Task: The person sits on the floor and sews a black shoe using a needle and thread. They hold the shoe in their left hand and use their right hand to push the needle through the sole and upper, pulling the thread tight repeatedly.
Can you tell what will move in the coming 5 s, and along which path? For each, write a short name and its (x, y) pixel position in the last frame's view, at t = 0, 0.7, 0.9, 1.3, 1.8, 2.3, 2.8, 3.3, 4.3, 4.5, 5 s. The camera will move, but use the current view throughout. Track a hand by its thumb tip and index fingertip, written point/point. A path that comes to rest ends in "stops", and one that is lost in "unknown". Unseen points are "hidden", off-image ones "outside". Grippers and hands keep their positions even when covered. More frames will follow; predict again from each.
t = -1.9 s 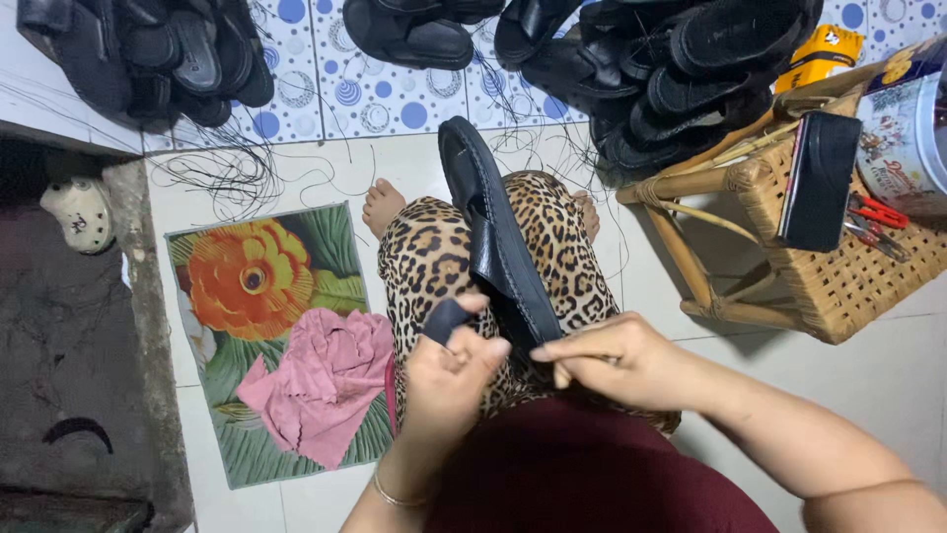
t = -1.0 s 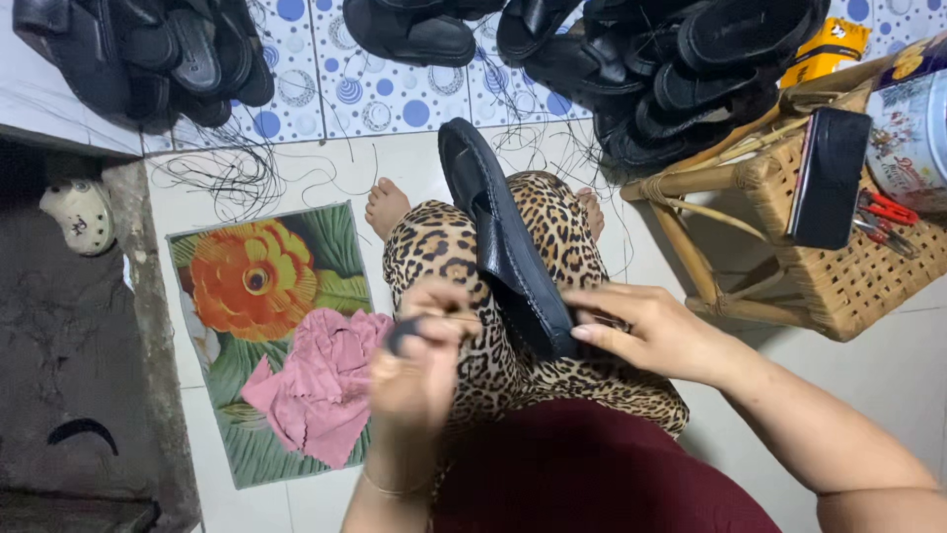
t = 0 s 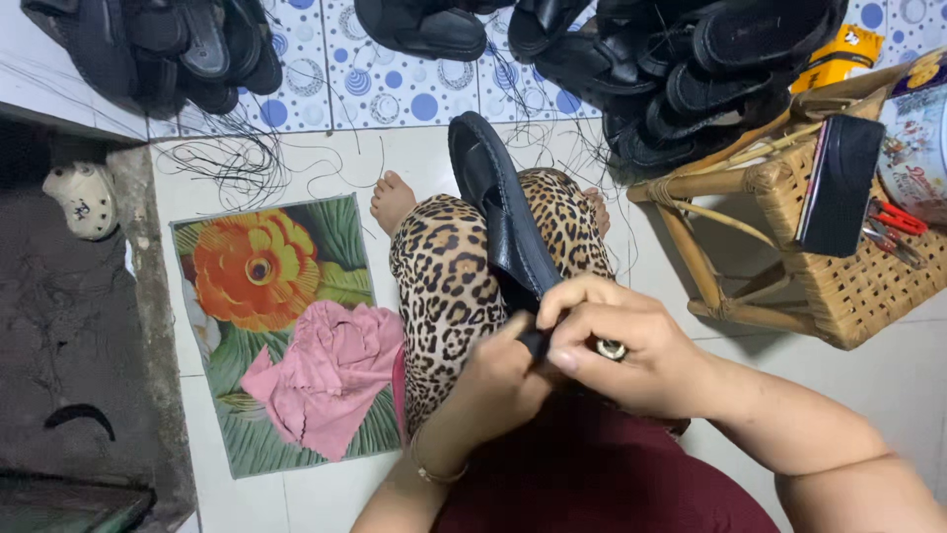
sewing awl needle: (608, 348) (589, 321) (592, 319) (589, 320) (570, 315) (586, 304) (592, 309) (598, 313) (609, 290) (610, 266) (713, 270)
black sewing thread: (487, 330) (525, 333) hidden hidden hidden (542, 322) (552, 325) (551, 320) (590, 273) (595, 289) hidden
left hand: (551, 345)/(541, 355) (498, 332)/(440, 284) (570, 346)/(512, 282) (573, 346)/(517, 276) (573, 348)/(517, 277) (575, 374)/(576, 370) (543, 341)/(546, 305) (551, 326)/(530, 285) (598, 340)/(547, 263) (600, 328)/(560, 261) (599, 332)/(541, 261)
right hand: (557, 342)/(554, 341) (606, 335)/(563, 309) (632, 319)/(565, 308) (608, 323)/(573, 318) (571, 325)/(574, 310) (585, 325)/(574, 302) (610, 329)/(575, 314) (623, 315)/(572, 306) (607, 296)/(579, 273) (613, 262)/(598, 291) (757, 260)/(736, 293)

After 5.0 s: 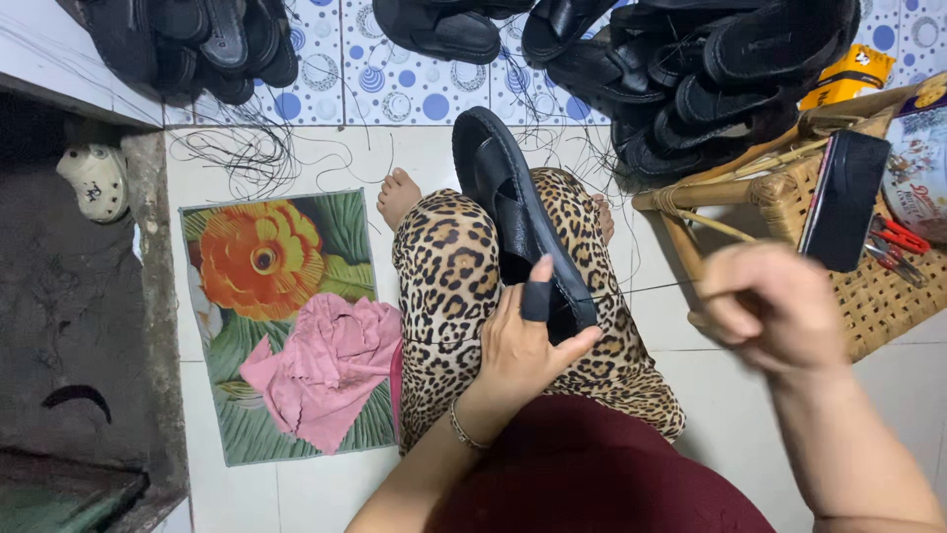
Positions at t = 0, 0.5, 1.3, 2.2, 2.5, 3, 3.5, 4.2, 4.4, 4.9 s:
black leather sandal: (519, 224) (526, 222) (525, 230) (540, 224) (546, 210) (543, 209) (539, 222) (521, 230) (521, 230) (521, 256)
sewing awl needle: (713, 274) (673, 290) (624, 310) (605, 321) (661, 285) (650, 289) (612, 348) (675, 316) (621, 331) (603, 366)
black sewing thread: hidden hidden (579, 305) (490, 308) (500, 305) (475, 309) (441, 312) (398, 315) hidden hidden
left hand: (598, 333)/(544, 260) (599, 331)/(551, 303) (547, 319)/(532, 328) (427, 313)/(437, 306) (390, 334)/(396, 323) (352, 336)/(354, 324) (496, 334)/(490, 330) (303, 322)/(298, 317) (481, 355)/(460, 381) (545, 372)/(509, 382)
right hand: (756, 265)/(735, 298) (789, 276)/(761, 259) (587, 301)/(587, 307) (569, 329)/(581, 254) (632, 291)/(619, 241) (618, 299)/(614, 240) (572, 353)/(585, 325) (663, 315)/(668, 260) (611, 344)/(596, 294) (595, 376)/(581, 337)

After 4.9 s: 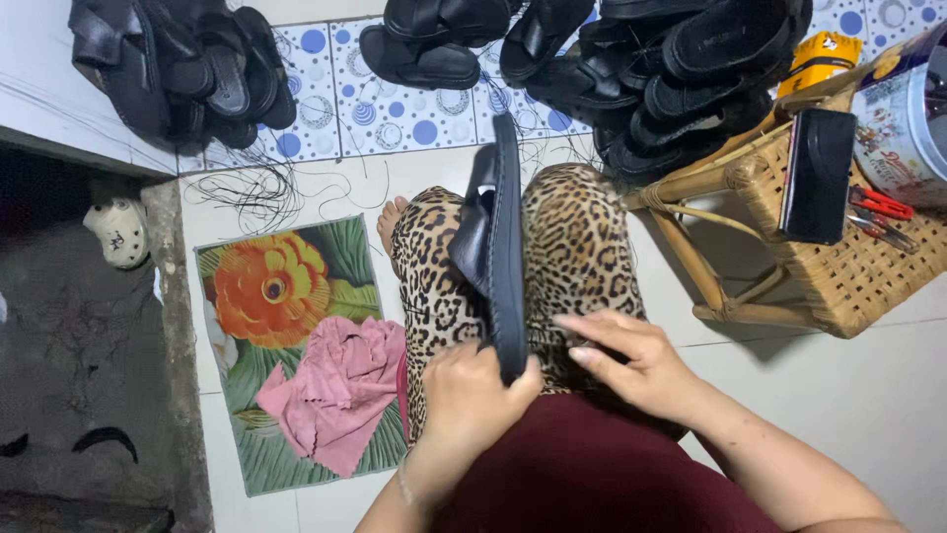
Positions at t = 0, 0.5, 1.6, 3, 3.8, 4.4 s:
black leather sandal: (499, 249) (484, 270) stops
sewing awl needle: (584, 345) (522, 363) (524, 359) (549, 358) (541, 344) (543, 350)
left hand: (533, 358)/(499, 371) (500, 387)/(469, 408) (523, 383)/(489, 387) (544, 394)/(505, 398) (501, 387)/(475, 387) (462, 410)/(469, 406)
right hand: (579, 356)/(561, 319) (541, 376)/(512, 352) (529, 362)/(513, 351) (559, 367)/(524, 333) (543, 363)/(528, 320) (547, 369)/(527, 324)

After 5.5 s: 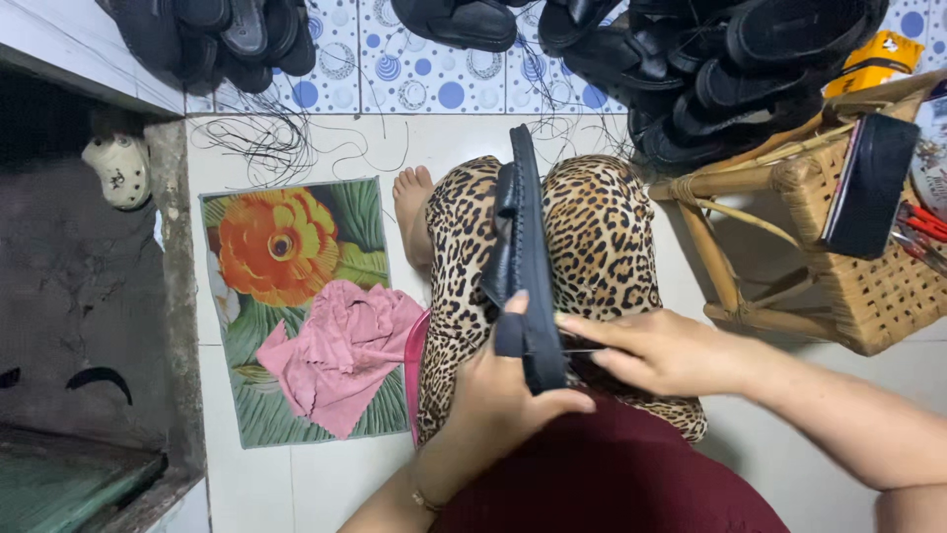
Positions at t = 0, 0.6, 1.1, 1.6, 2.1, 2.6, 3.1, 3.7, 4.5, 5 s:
black leather sandal: (525, 259) (527, 255) (528, 255) (531, 250) (534, 260) (534, 260) (520, 256) (515, 243) (526, 240) (532, 242)
sewing awl needle: (592, 351) (649, 339) (648, 343) (621, 338) (597, 333) (609, 346) (564, 355) (558, 337) (577, 321) (585, 324)
left hand: (583, 396)/(514, 297) (574, 373)/(498, 290) (566, 370)/(494, 293) (562, 378)/(508, 310) (479, 499)/(471, 471) (532, 394)/(482, 388) (542, 369)/(503, 381) (553, 354)/(513, 354) (522, 372)/(529, 372) (535, 349)/(538, 315)
right hand: (602, 361)/(559, 319) (647, 352)/(622, 292) (672, 308)/(662, 344) (905, 242)/(895, 267) (592, 339)/(577, 317) (614, 360)/(588, 327) (581, 367)/(551, 345) (562, 340)/(552, 329) (579, 336)/(569, 298) (587, 338)/(565, 305)

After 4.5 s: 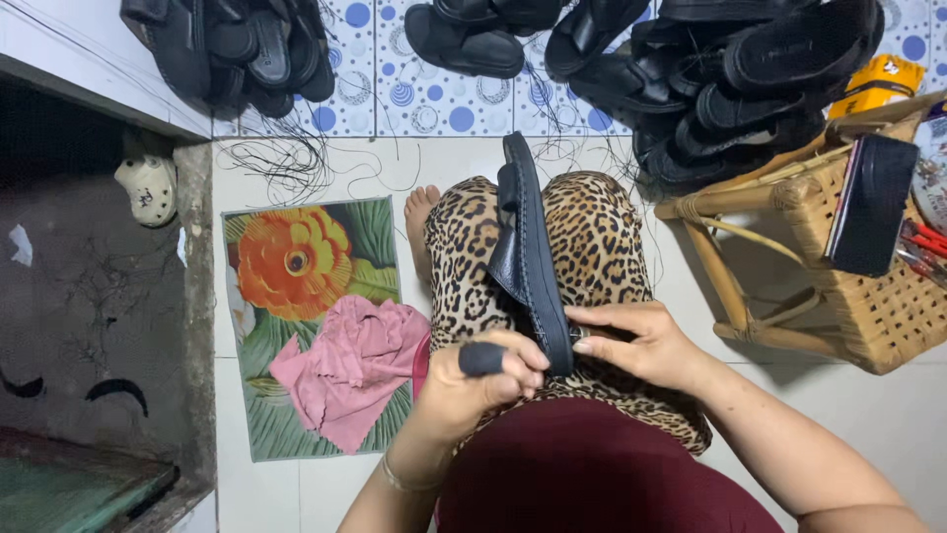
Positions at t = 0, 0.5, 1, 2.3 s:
sewing awl needle: (579, 333) (587, 337) (605, 340) (728, 250)
black sewing thread: (533, 378) hidden hidden (643, 287)
left hand: (522, 378)/(529, 378) (537, 359)/(540, 326) (587, 377)/(520, 294) (579, 352)/(529, 283)
right hand: (580, 348)/(570, 311) (589, 350)/(567, 318) (606, 350)/(575, 309) (722, 238)/(711, 252)

